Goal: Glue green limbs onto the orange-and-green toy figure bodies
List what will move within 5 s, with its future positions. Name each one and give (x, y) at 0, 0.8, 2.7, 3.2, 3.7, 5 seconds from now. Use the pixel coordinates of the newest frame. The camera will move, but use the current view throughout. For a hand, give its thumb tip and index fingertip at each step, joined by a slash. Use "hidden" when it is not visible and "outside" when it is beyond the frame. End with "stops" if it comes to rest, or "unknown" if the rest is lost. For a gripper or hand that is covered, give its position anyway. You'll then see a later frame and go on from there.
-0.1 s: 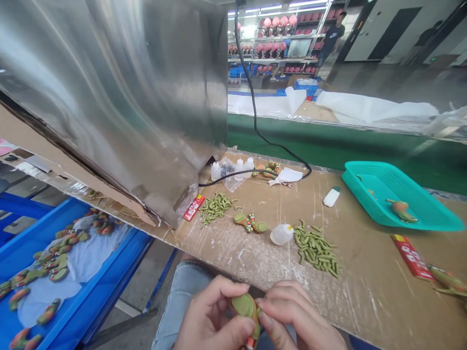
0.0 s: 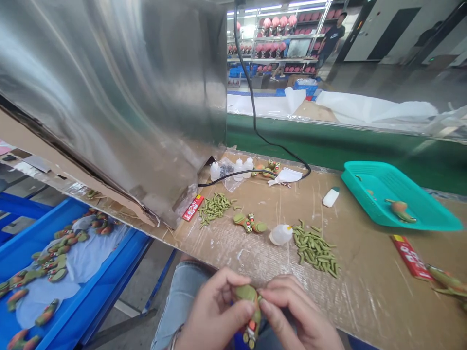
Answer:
clear glue bottle with yellow nozzle: (281, 234) (281, 236) hidden hidden (305, 287) (273, 252)
orange-and-green toy figure: (249, 311) (431, 303) stops
orange-and-green toy figure: (242, 222) (248, 229) (247, 303) (245, 301) (240, 284) (257, 306)
left hand: (257, 305)/(251, 292) (248, 230)/(249, 223) (246, 308)/(242, 274) (243, 309)/(238, 273) (240, 290)/(230, 263) (256, 313)/(249, 279)
right hand: (263, 309)/(259, 307) (276, 242)/(281, 231) unknown

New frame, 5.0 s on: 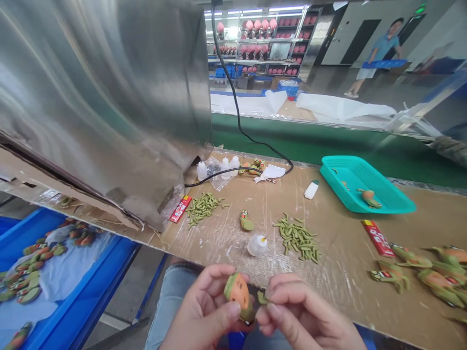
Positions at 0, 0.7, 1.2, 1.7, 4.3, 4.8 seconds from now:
orange-and-green toy figure: (239, 296) (233, 304) (235, 306) (237, 307) (224, 296) (223, 293)
left hand: (241, 304)/(234, 273) (239, 330)/(228, 287) unknown

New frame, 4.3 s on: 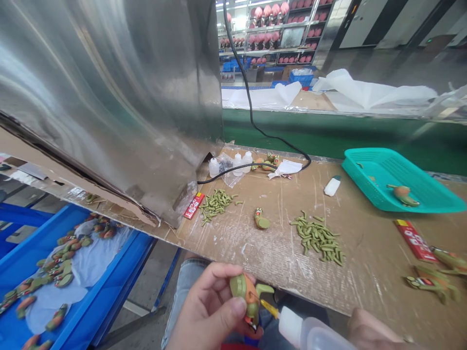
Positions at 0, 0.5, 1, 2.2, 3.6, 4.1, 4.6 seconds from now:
orange-and-green toy figure: (245, 297) (244, 294) (237, 282) (201, 272) (209, 291) (222, 319) (253, 312)
small green toy limb: (265, 289) (262, 286) (252, 273) (214, 260) hidden hidden hidden
left hand: (245, 299)/(241, 275) (243, 298)/(237, 271) (239, 279)/(231, 261) (200, 264)/(199, 254) (207, 289)/(208, 267) (223, 331)/(220, 293) (257, 302)/(250, 287)

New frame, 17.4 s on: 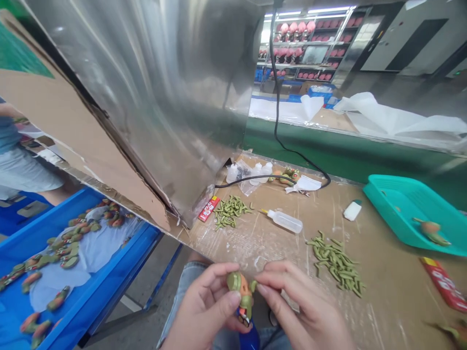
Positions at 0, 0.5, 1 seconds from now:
orange-and-green toy figure: (241, 295) (264, 326) (274, 335)
left hand: (243, 291)/(240, 267) (271, 331)/(260, 294) (283, 338)/(272, 305)
right hand: (266, 286)/(257, 284) (283, 327)/(273, 324) unknown

